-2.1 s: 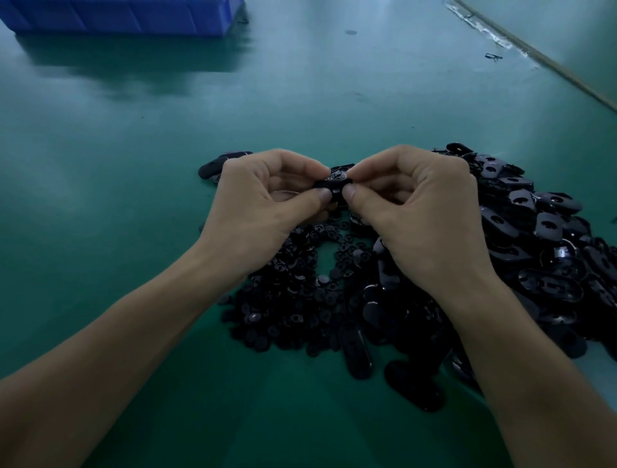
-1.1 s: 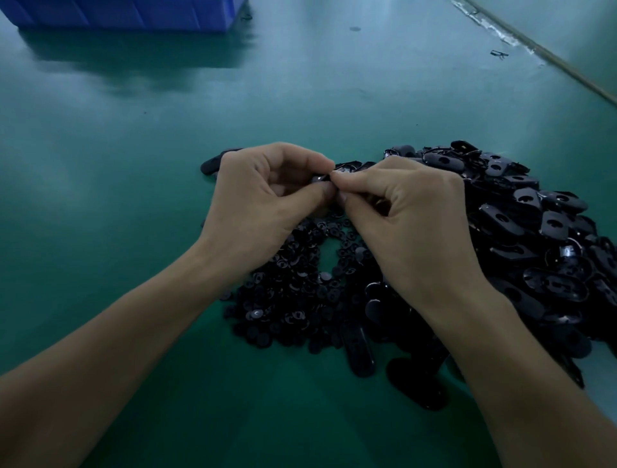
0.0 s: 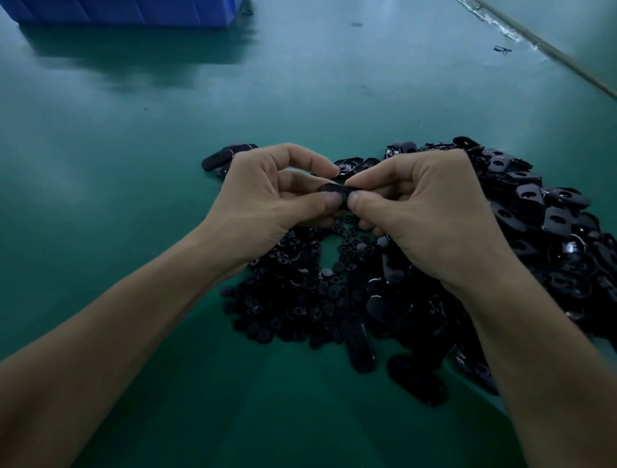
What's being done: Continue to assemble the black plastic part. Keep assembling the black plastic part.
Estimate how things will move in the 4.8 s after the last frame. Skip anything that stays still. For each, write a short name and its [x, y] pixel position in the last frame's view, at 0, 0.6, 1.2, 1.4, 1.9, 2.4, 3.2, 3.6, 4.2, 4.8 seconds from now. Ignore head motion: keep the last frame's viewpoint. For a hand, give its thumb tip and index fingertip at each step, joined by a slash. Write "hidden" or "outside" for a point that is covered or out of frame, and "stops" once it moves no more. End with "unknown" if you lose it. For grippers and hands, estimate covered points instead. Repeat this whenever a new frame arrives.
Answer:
black oval plastic shell: [336, 193] [329, 186] [251, 164] [238, 168] hidden hidden hidden hidden hidden hidden
black oval plastic shell: hidden hidden [323, 186] [323, 186] [320, 192] [319, 186] [310, 169] [304, 158] [299, 160] [306, 167]
left hand: [340, 203]/[335, 179] [319, 191]/[316, 171] [258, 159]/[249, 149] [258, 164]/[247, 152] [283, 159]/[278, 163] [298, 180]/[291, 179] [293, 173]/[288, 173] [296, 136]/[290, 157] [291, 156]/[286, 156] [297, 161]/[295, 156]
right hand: [345, 196]/[344, 189] [359, 184]/[344, 169] [340, 174]/[337, 176] [343, 181]/[340, 181] [326, 188]/[326, 186] [336, 182]/[320, 165] [341, 158]/[335, 153] [336, 161]/[319, 162] [305, 231]/[302, 222] [330, 220]/[318, 225]

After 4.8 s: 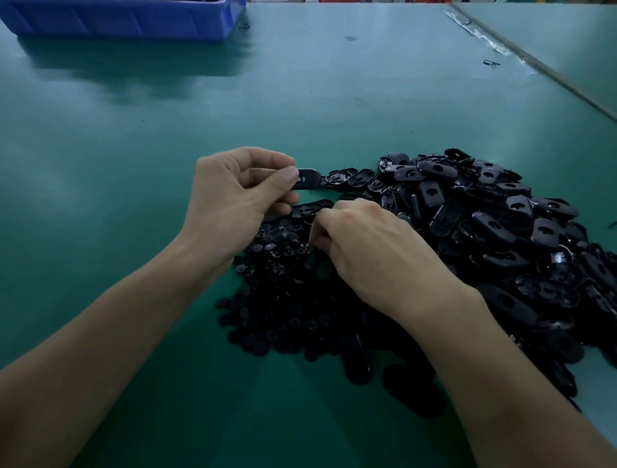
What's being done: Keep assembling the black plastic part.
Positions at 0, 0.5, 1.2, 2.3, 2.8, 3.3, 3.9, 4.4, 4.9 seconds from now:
black oval plastic shell: [302, 178] [304, 181] [305, 182] [328, 196] [317, 187] [324, 191] [325, 191] [325, 197] [324, 192]
left hand: [294, 173]/[291, 168] [295, 188]/[297, 170] [302, 192]/[299, 175] [335, 216]/[338, 178] [314, 185]/[300, 185] [321, 194]/[327, 183] [322, 195]/[326, 185] [328, 206]/[328, 187] [325, 203]/[323, 182]
right hand: [326, 231]/[314, 236] [331, 220]/[310, 210] [340, 194]/[330, 189] [342, 183]/[338, 181] [336, 184]/[333, 182] [335, 191]/[333, 185] [338, 192]/[336, 189] [334, 200]/[342, 200] [336, 198]/[328, 174]

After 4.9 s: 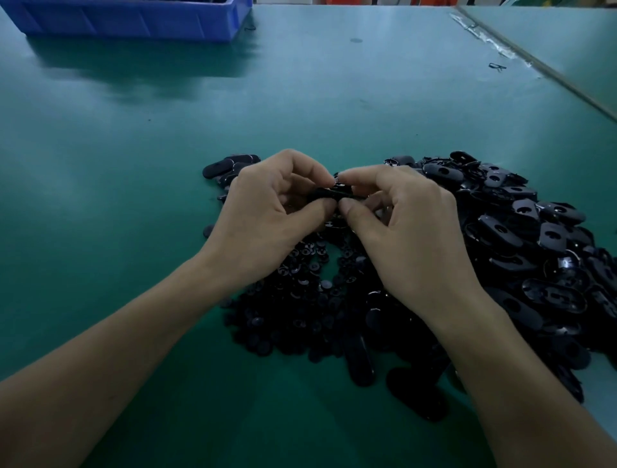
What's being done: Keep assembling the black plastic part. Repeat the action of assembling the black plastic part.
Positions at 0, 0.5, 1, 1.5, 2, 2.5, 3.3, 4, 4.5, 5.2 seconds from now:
black oval plastic shell: [332, 194] [335, 199] [333, 199] [327, 199] [325, 196] [259, 169] hidden hidden hidden hidden
black oval plastic shell: [318, 210] [318, 210] [318, 210] [318, 210] [318, 210] [318, 210] [309, 206] [327, 190] [328, 190] [304, 173]
left hand: [333, 205]/[332, 184] [333, 209]/[334, 191] [332, 208]/[331, 191] [331, 205]/[329, 191] [331, 200]/[320, 190] [262, 165]/[256, 160] [276, 169]/[271, 174] [319, 182]/[316, 167] [323, 193]/[323, 181] [297, 171]/[294, 155]
right hand: [344, 200]/[336, 176] [345, 206]/[338, 198] [345, 203]/[334, 195] [341, 202]/[329, 194] [347, 194]/[330, 177] [335, 203]/[327, 192] [316, 201]/[309, 198] [332, 191]/[340, 171] [346, 187]/[343, 176] [322, 248]/[313, 242]

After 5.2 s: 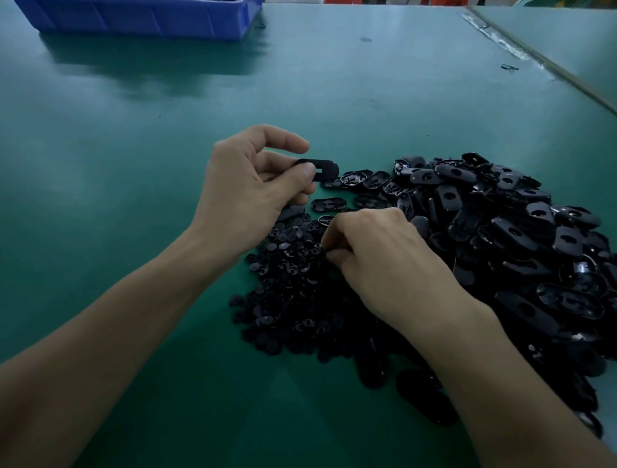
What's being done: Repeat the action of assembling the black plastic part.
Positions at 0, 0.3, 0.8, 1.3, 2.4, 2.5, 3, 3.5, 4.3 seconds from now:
black oval plastic shell: [317, 171] [319, 178] [323, 178] [324, 181] [343, 190] [344, 192] [344, 201] [342, 191] [343, 200]
left hand: [309, 169]/[307, 153] [311, 177]/[310, 167] [315, 176]/[314, 169] [316, 180]/[315, 172] [342, 197]/[345, 181] [342, 198]/[347, 183] [348, 210]/[355, 191] [348, 203]/[347, 181] [344, 210]/[345, 195]
right hand: [333, 247]/[323, 241] [329, 240]/[316, 243] [338, 220]/[324, 214] [347, 206]/[333, 197] [357, 193]/[352, 188] [356, 192]/[351, 187] [354, 201]/[373, 207] [355, 198]/[345, 175] [352, 204]/[347, 199]

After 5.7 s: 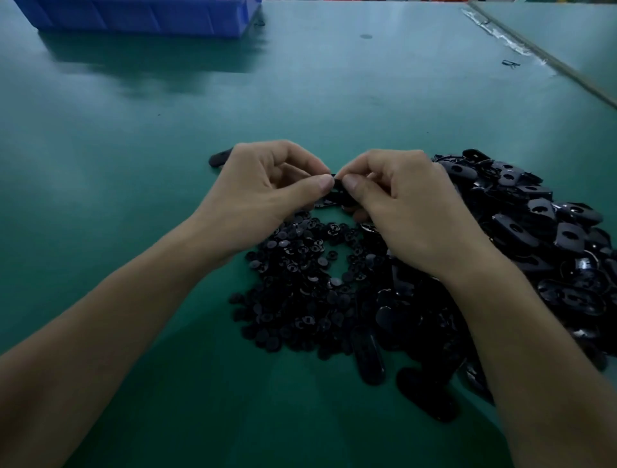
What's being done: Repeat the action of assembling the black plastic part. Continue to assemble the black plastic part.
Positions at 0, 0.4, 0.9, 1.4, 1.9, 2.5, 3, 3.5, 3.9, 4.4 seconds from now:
black oval plastic shell: [337, 186] [343, 184] [343, 168] [328, 164] [327, 174] [337, 184] [344, 186] [349, 189] [340, 196] [344, 190]
left hand: [332, 182]/[328, 179] [333, 174]/[330, 173] [340, 173]/[333, 177] [313, 166]/[328, 153] [318, 175]/[320, 173] [321, 182]/[331, 172] [339, 189]/[344, 177] [343, 198]/[351, 182] [350, 209]/[353, 186] [345, 201]/[349, 181]
right hand: [345, 173]/[330, 182] [345, 191]/[352, 186] [346, 188]/[344, 192] [327, 247]/[325, 247] [352, 203]/[349, 211] [357, 191]/[343, 170] [353, 187]/[350, 186] [353, 193]/[368, 183] [352, 199]/[362, 205] [350, 195]/[342, 167]

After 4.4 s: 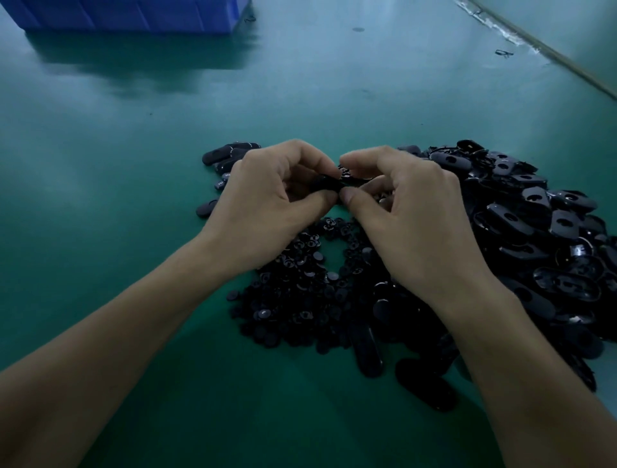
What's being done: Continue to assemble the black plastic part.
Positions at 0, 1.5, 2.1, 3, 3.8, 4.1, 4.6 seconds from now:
black oval plastic shell: [336, 184] [275, 172] [264, 172] hidden hidden hidden hidden
black oval plastic shell: [349, 171] [349, 171] [348, 172] [328, 174] [317, 170] [322, 180] [330, 182]
left hand: [338, 195]/[341, 175] [282, 167]/[278, 160] [278, 164]/[276, 160] [320, 173]/[320, 154] [308, 165]/[308, 160] [312, 176]/[316, 167] [319, 183]/[321, 173]
right hand: [343, 189]/[334, 161] [379, 161]/[351, 149] [350, 167]/[348, 172] [348, 178]/[350, 175] [325, 223]/[320, 224] [340, 191]/[337, 199] [341, 179]/[338, 178]

